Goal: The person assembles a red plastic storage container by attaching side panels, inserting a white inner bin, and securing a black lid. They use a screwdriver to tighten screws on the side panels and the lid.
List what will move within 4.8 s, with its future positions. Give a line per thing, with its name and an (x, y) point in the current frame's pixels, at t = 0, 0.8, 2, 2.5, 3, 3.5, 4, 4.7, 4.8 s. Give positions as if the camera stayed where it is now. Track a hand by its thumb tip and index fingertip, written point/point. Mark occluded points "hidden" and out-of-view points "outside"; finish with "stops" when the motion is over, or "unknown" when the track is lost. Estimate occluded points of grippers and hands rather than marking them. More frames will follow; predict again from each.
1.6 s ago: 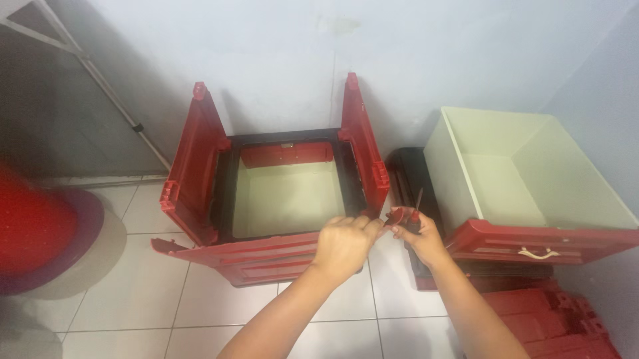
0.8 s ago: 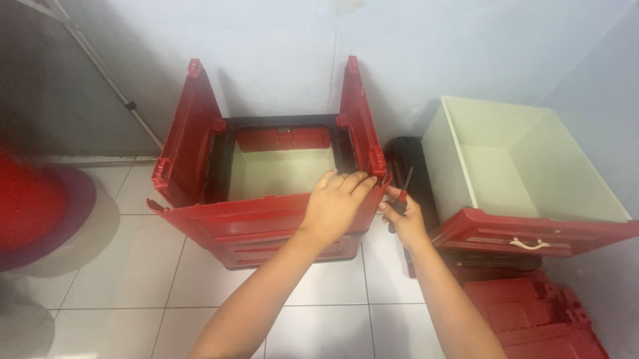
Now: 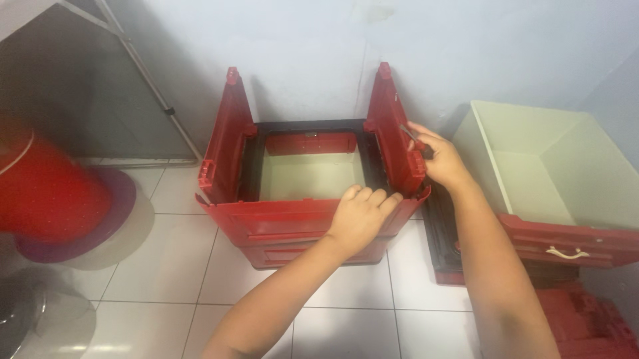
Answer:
red plastic drawer cabinet: (312, 172) (284, 183) (324, 197) (317, 198) (300, 190) (288, 195) (288, 204) (296, 208) (297, 207)
red plastic back panel: (310, 219) (306, 221) (387, 239) (397, 230) (377, 239) (387, 231) (373, 241) stops
red-handled screwdriver: (419, 145) (395, 193) (473, 185) (353, 244) (354, 260) (346, 273) (332, 264) (325, 265) (327, 267)
left hand: (381, 211)/(397, 196) (217, 167)/(228, 178) (335, 259)/(327, 232) (323, 274)/(327, 233) (290, 261)/(309, 235) (288, 262)/(307, 234) (289, 256)/(302, 222) (297, 272)/(304, 216) (295, 271)/(306, 216)
right hand: (408, 154)/(410, 147) (388, 201)/(394, 184) (467, 183)/(477, 161) (347, 260)/(353, 241) (345, 278)/(353, 254) (336, 281)/(344, 264) (328, 275)/(335, 261) (323, 274)/(329, 258) (322, 275)/(328, 259)

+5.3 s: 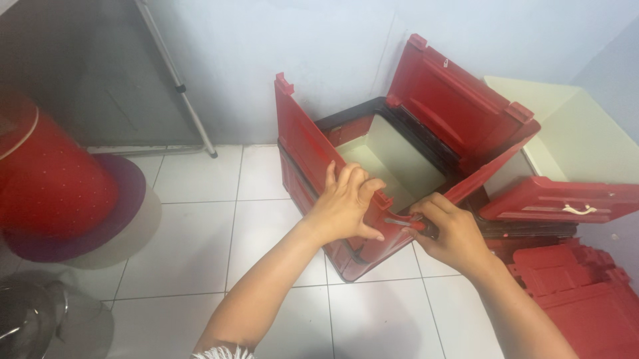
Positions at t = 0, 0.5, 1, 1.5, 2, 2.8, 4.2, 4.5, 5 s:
red plastic drawer cabinet: (384, 165) (384, 168) (383, 169) (382, 166) (386, 167) (378, 177) (363, 175) (371, 169) (374, 169)
red plastic back panel: (457, 194) (457, 198) (449, 199) (450, 197) (451, 198) (429, 219) (390, 212) (386, 209) (360, 206)
red-handled screwdriver: (412, 225) (409, 227) (406, 221) (405, 221) (404, 220) (472, 198) (493, 166) (502, 185) (488, 205)
left hand: (378, 238)/(380, 181) (374, 240)/(361, 180) (367, 260)/(347, 238) (370, 253)/(346, 241) (370, 252)/(349, 241) (401, 234)/(397, 197) (341, 217)/(329, 200) (330, 205)/(318, 189) (296, 179)/(289, 154)
right hand: (408, 231)/(413, 215) (408, 234)/(410, 214) (401, 230)/(410, 212) (399, 229)/(408, 209) (400, 231)/(407, 213) (452, 202)/(456, 175) (490, 186)/(490, 166) (506, 203)/(497, 182) (501, 220)/(468, 188)

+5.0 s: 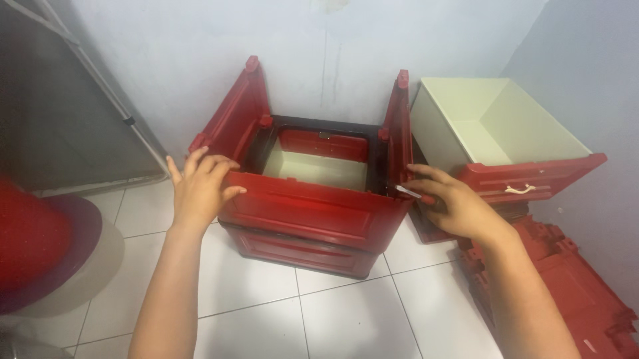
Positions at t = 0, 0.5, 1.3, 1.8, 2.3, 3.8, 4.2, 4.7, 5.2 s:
red plastic drawer cabinet: (315, 175) (310, 171) (305, 178) (294, 180) stops
red plastic back panel: (305, 211) (296, 213) (271, 213) (249, 212) (250, 210) (248, 209) stops
red-handled screwdriver: (421, 197) (414, 178) (373, 202) (361, 194) (363, 197) (363, 210) (362, 204) (358, 262) (351, 260)
left hand: (243, 192)/(234, 168) (311, 214)/(289, 188) (271, 206)/(252, 180) (353, 245)/(340, 233) (344, 247)/(331, 239) (338, 245)/(331, 234) (333, 247)/(333, 228) (332, 249)/(339, 214) (332, 249)/(342, 206)
right hand: (435, 210)/(402, 184) (417, 190)/(397, 162) (372, 217)/(373, 196) (358, 211)/(350, 188) (363, 212)/(350, 193) (362, 217)/(353, 192) (357, 217)/(349, 190) (338, 278)/(356, 231) (325, 268)/(353, 234)

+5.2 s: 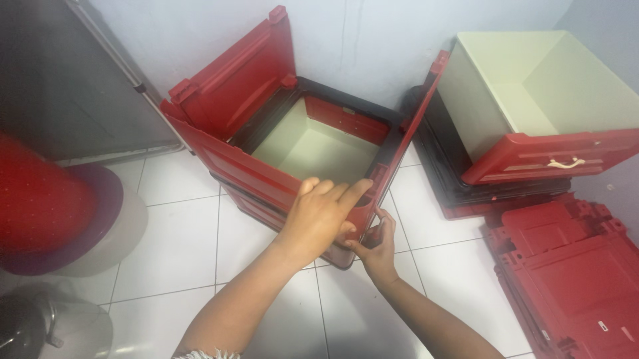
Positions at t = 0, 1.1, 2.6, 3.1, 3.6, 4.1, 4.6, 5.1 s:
red plastic drawer cabinet: (312, 152) (305, 152) (333, 163) (327, 163) (321, 161) (316, 154) (318, 149) (322, 143)
red plastic back panel: (260, 182) (257, 180) (221, 142) (247, 91) (239, 84) (249, 66) (289, 59) (295, 55)
red-handled screwdriver: (372, 235) (418, 174) (458, 208) (407, 242) (402, 194) (371, 211) (329, 213) (385, 203)
left hand: (352, 226)/(365, 181) (371, 222)/(373, 184) (286, 234)/(303, 202) (218, 158)/(225, 122) (387, 235)/(390, 209) (313, 226)/(309, 207) (246, 172)/(245, 167) (329, 234)/(334, 207)
right hand: (344, 243)/(374, 208) (400, 177)/(403, 160) (446, 196)/(440, 189) (401, 252)/(387, 235) (398, 212)/(385, 194) (371, 238)/(367, 216) (329, 238)/(325, 204) (383, 226)/(383, 201)

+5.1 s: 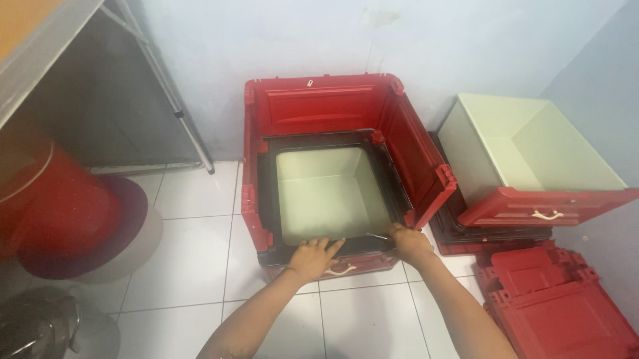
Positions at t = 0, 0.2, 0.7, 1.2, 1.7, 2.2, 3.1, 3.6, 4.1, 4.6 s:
red plastic drawer cabinet: (334, 179) (341, 178) (340, 180) (342, 179) (342, 180) (346, 178) (347, 177) (348, 176) (345, 181) (345, 180)
red plastic back panel: (319, 106) (332, 103) stops
red-handled screwdriver: (389, 238) (389, 240) (396, 238) (423, 249) (435, 241) (457, 239) (456, 220) (449, 219) (446, 221) (441, 224)
left hand: (336, 264)/(342, 239) (334, 262)/(342, 238) (340, 259)/(347, 234) (349, 257)/(340, 232) (352, 255)/(338, 231) (384, 256)/(370, 235) stops
right hand: (387, 260)/(387, 236) (387, 260)/(389, 238) (392, 253)/(392, 231) (415, 253)/(425, 238) (426, 256)/(431, 225) (458, 255)/(457, 235) (448, 226)/(456, 213) (440, 220)/(446, 209) (442, 228)/(449, 213) (436, 231)/(437, 218)

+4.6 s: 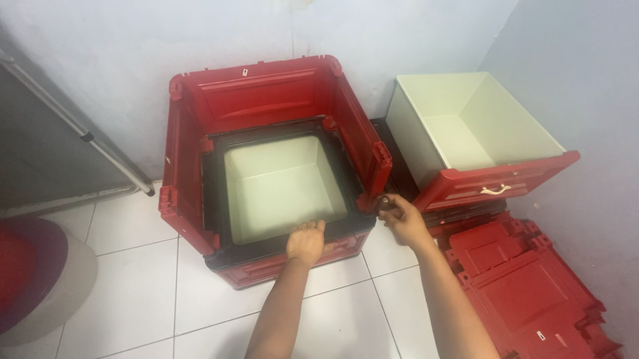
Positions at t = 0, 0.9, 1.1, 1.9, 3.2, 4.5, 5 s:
red plastic drawer cabinet: (275, 177) (275, 173) (276, 172) (267, 177) (264, 175) (280, 165) (279, 164)
red-handled screwdriver: (384, 205) (384, 203) (386, 203) (285, 224) (204, 241) (231, 224) (204, 228)
left hand: (334, 247)/(318, 228) (334, 247)/(319, 227) (335, 247)/(319, 227) (251, 294)/(245, 292) (210, 254)/(207, 252) (225, 241)/(222, 242) (226, 244)/(223, 236)
right hand: (380, 214)/(380, 201) (378, 213)/(382, 197) (378, 210)/(382, 199) (284, 226)/(286, 209) (200, 250)/(204, 230) (257, 238)/(257, 209) (205, 234)/(201, 216)

